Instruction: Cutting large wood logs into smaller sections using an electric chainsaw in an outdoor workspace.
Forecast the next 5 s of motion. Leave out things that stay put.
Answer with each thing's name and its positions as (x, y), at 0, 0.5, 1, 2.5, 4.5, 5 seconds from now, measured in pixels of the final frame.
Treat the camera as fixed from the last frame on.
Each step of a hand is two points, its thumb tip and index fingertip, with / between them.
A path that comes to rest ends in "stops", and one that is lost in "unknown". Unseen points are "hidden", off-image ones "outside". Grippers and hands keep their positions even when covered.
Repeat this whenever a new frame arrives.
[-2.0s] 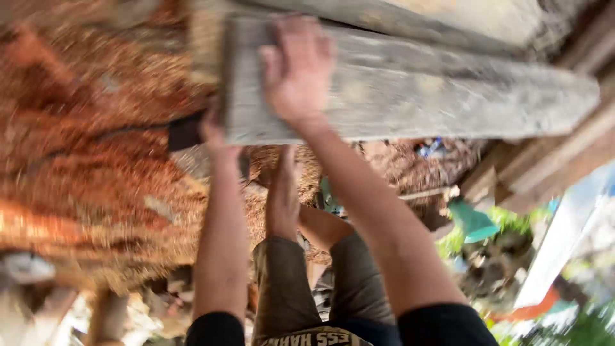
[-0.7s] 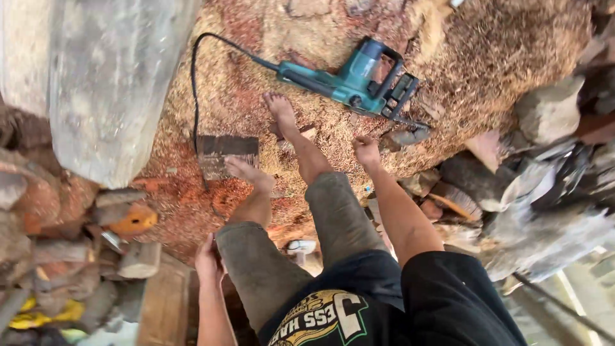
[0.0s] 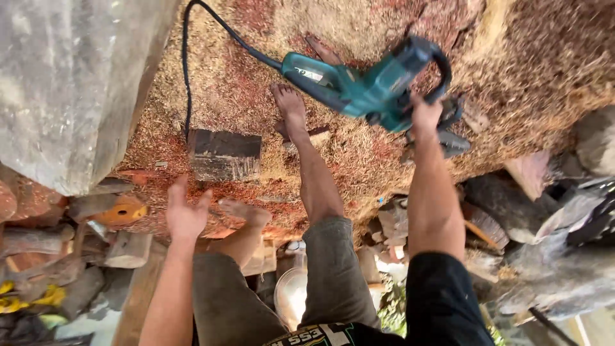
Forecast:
teal electric chainsaw with black cord: (380, 91) (333, 249) (156, 314) (151, 205) stops
left hand: (206, 194)/(185, 178) (228, 268)/(223, 254) (201, 327)/(206, 332) (185, 259)/(171, 256) outside outside
right hand: (413, 95)/(416, 95) (380, 239)/(390, 244) (167, 317)/(161, 321) (210, 212)/(214, 201) unknown

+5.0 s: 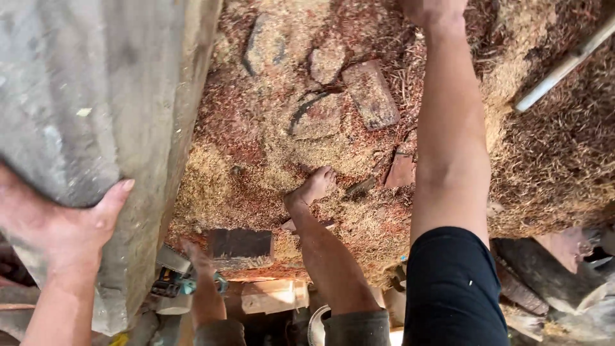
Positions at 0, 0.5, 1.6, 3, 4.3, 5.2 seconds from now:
long grey faceted log: (96, 135) (96, 135) (96, 135) (148, 235) (217, 237) (213, 229)
orange tape measure and blue marker: hidden (267, 229) (55, 340) (67, 333) stops

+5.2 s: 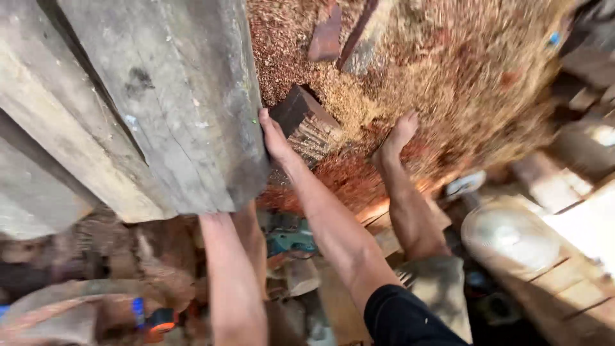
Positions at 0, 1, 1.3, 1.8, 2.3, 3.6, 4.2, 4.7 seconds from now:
long grey faceted log: (178, 91) (455, 40) (490, 60) (467, 12) (451, 33) (481, 72) stops
left hand: (257, 136)/(273, 124) (465, 143)/(461, 138) (476, 168)/(470, 167) (493, 119)/(459, 103) unknown
right hand: (265, 113)/(253, 113) (522, 40)/(474, 40) (570, 126)/(529, 135) (540, 120)/(525, 119) (518, 137)/(514, 133) (310, 263)/(304, 261) (448, 175)/(446, 179) (453, 162)/(442, 161)

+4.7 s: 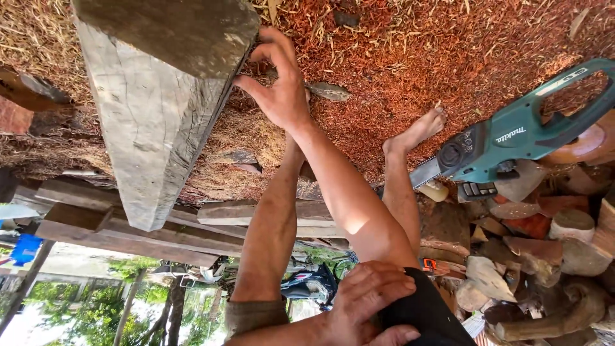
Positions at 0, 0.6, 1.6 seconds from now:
left hand: (415, 333)/(407, 287) (415, 332)/(408, 289) (412, 227)/(406, 206)
right hand: (236, 79)/(252, 65) (252, 67)/(248, 69) (486, 164)/(481, 156)

